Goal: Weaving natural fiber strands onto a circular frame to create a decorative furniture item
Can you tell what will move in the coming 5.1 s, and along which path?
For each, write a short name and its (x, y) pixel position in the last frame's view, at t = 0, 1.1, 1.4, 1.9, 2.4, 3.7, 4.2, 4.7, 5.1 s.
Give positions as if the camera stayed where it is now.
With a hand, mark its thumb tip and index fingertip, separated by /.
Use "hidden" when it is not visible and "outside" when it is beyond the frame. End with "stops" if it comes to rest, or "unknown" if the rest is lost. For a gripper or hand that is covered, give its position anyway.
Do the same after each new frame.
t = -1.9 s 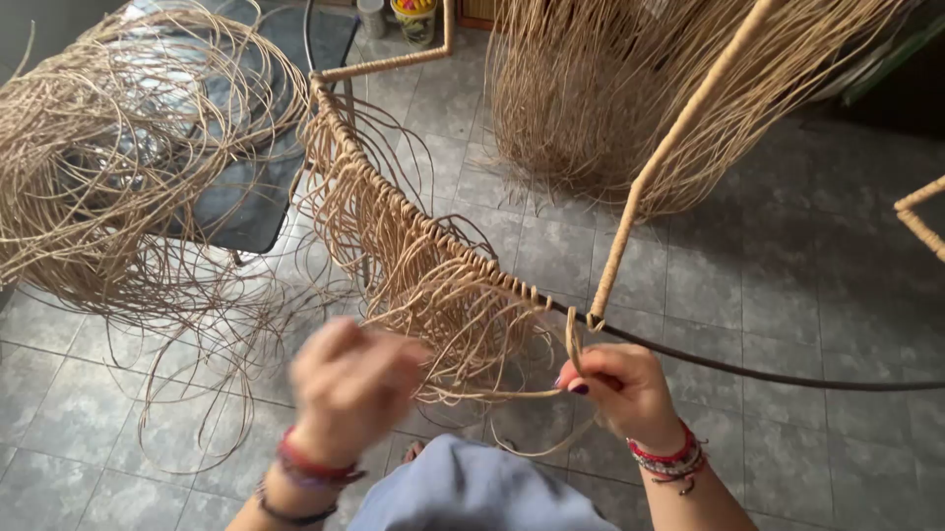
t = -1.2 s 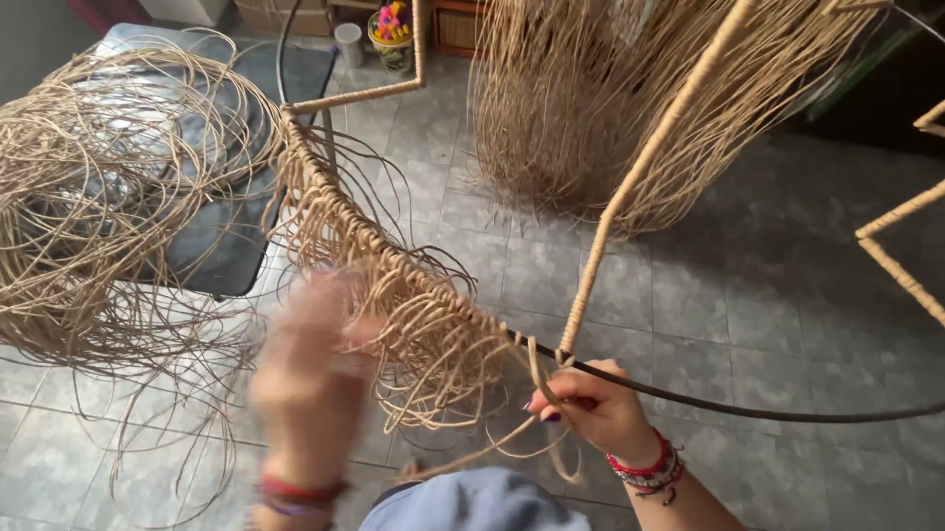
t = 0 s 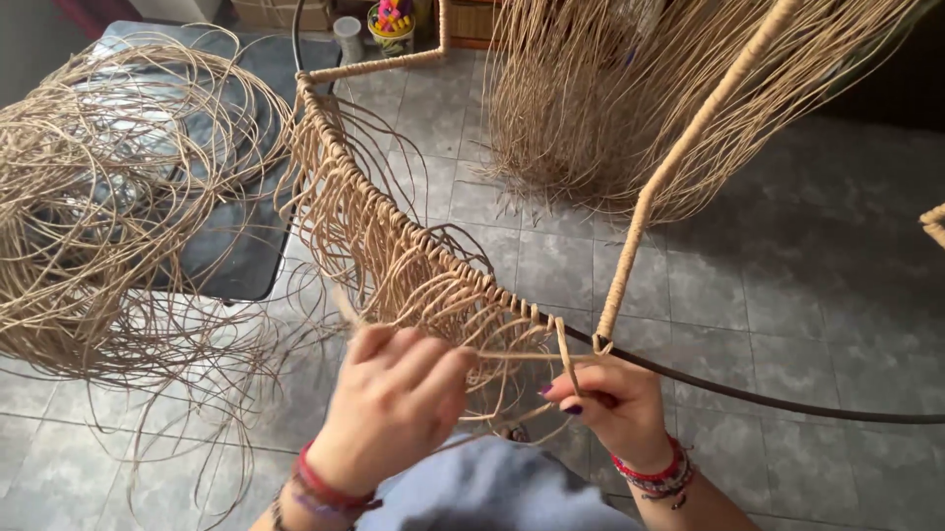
tan fiber strand: (532, 355) (580, 356) (563, 326) (558, 315) (554, 301) (527, 357) (524, 335) (541, 330) (540, 328)
left hand: (458, 368)/(470, 368) (583, 333)/(599, 336) (551, 278)/(572, 296) (545, 231)/(549, 272) (541, 201)/(539, 245) (482, 412)/(496, 381) (476, 194)/(473, 277) (481, 192)/(484, 261) (479, 193)/(485, 260)
right hand: (565, 397)/(553, 397) (603, 427)/(612, 416) (574, 416)/(567, 389) (571, 398)/(562, 379) (571, 387)/(556, 368) (535, 374)/(512, 373) (533, 355)/(528, 397) (533, 355)/(526, 402) (518, 365)/(515, 404)

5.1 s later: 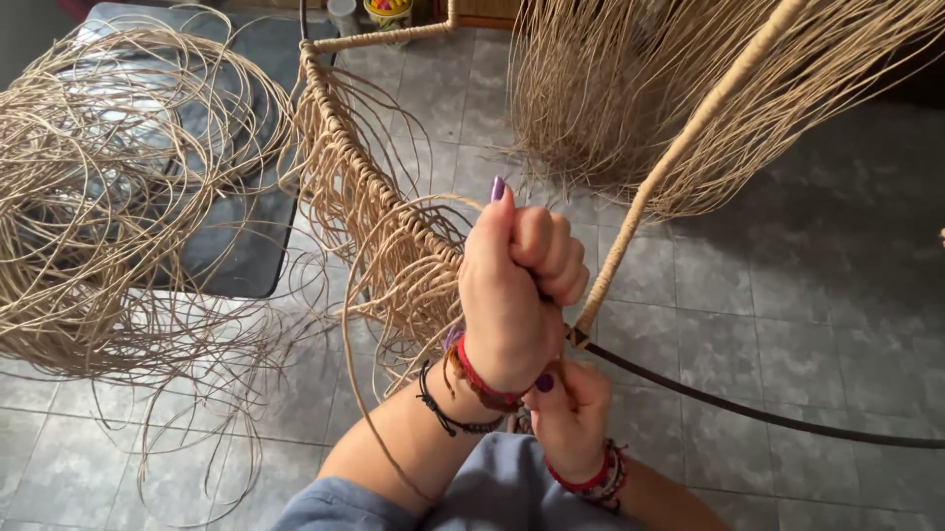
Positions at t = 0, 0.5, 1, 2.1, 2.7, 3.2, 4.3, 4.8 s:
tan fiber strand: (569, 336) (577, 337) (590, 347) (555, 375) (577, 341) (578, 350) (541, 316) hidden
left hand: (508, 196)/(513, 267) (521, 189)/(520, 262) (500, 364)/(533, 401) (491, 333)/(490, 388) (561, 341)/(598, 363) (574, 356)/(574, 371) (506, 402)/(565, 360) (337, 449)/(357, 425)
right hand: (541, 372)/(537, 410) (545, 376)/(546, 411) (580, 403)/(572, 416) (580, 328)/(571, 325) (613, 323)/(591, 314) (607, 323)/(593, 322) (625, 294)/(620, 265) (379, 467)/(352, 437)

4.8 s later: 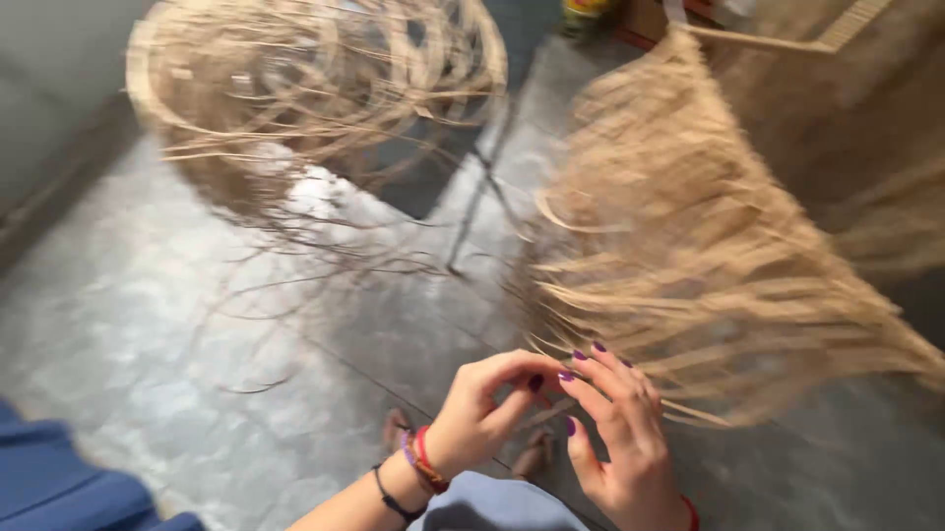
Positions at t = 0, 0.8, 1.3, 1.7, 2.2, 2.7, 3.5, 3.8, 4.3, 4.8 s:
tan fiber strand: hidden hidden (312, 122) (307, 35) outside outside outside outside outside (345, 1)
left hand: (531, 388)/(564, 374) (271, 152)/(281, 118) (291, 132)/(304, 127) (296, 30)/(343, 35) outside outside outside outside outside (373, 2)/(376, 15)
right hand: (578, 421)/(566, 383) (306, 164)/(286, 121) (325, 130)/(325, 126) (314, 34)/(306, 38) (364, 58)/outside (406, 79)/(403, 68) (419, 78)/(406, 85) (420, 78)/(414, 72) (447, 111)/(435, 118) (428, 116)/(425, 112)

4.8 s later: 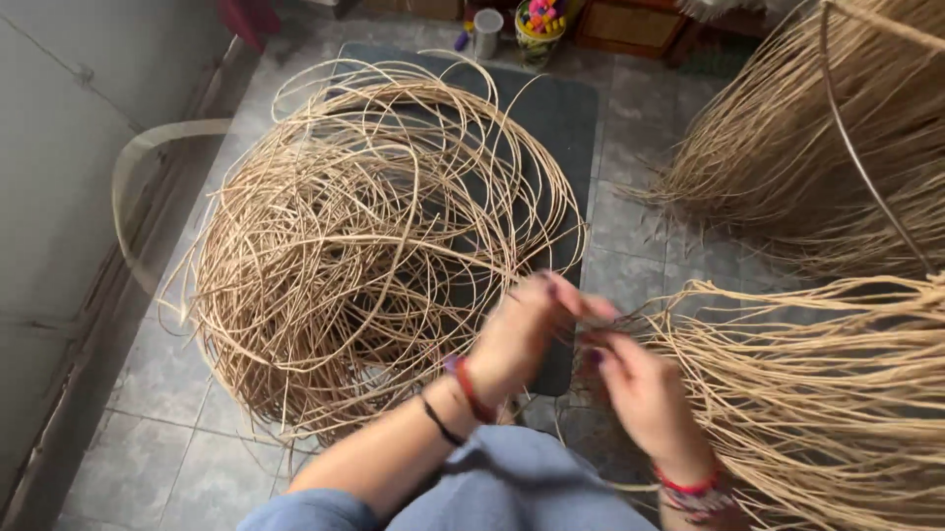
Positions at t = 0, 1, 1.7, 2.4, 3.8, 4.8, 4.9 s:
tan fiber strand: (480, 263) (526, 332) outside outside outside outside outside
left hand: (557, 292)/(563, 304) (577, 366)/(593, 399) (756, 530)/outside outside outside outside outside
right hand: (612, 356)/(596, 343) (647, 490)/(624, 479) outside outside outside outside outside

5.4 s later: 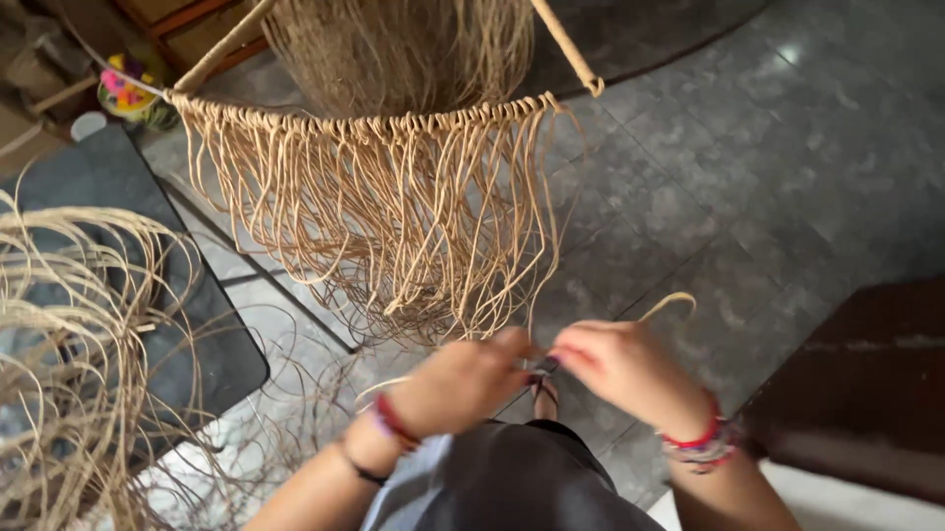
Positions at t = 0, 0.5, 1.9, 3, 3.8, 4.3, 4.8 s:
tan fiber strand: (540, 358) (573, 279) (543, 138) (606, 160) (553, 196) (541, 164) (548, 168)
left hand: (523, 367)/(512, 365) (529, 311)/(528, 308) (587, 189)/(551, 153) (585, 136)/(576, 136) (434, 210)/(425, 251) (427, 175)/(444, 154) (370, 163)/(353, 157)
right hand: (568, 349)/(571, 354) (630, 263)/(621, 271) (542, 103)/(533, 108) (604, 191)/(606, 168) (569, 207)/(559, 219) (556, 199)/(549, 213) (563, 182)/(554, 206)

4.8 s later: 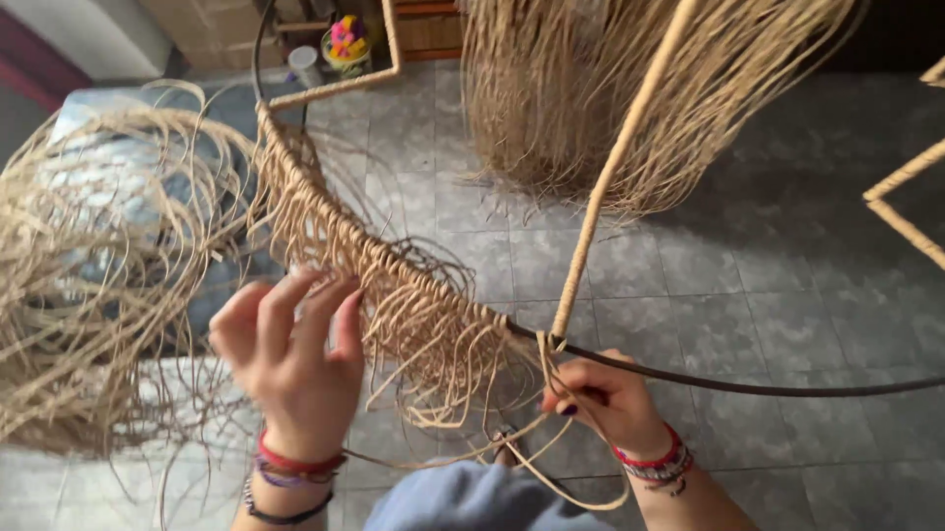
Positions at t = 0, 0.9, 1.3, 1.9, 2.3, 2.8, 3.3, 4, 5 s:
tan fiber strand: (546, 391) (521, 365) (500, 355) (482, 353) (451, 297) (444, 291) (432, 290) (433, 336) (497, 318)
left hand: (384, 302)/(372, 291) (494, 358)/(511, 320) (435, 341)/(478, 320) (460, 405)/(497, 366) (432, 253)/(444, 267) (388, 204)/(408, 271) (349, 140)/(368, 215) (312, 356)/(350, 410) (492, 367)/(531, 338)
right hand: (560, 405)/(549, 411) (520, 388)/(508, 388) (506, 383)/(499, 386) (498, 374)/(492, 378) (480, 371)/(492, 362) (472, 340)/(468, 338) (453, 336)/(457, 381) (441, 424)/(436, 402) (483, 319)/(490, 306)

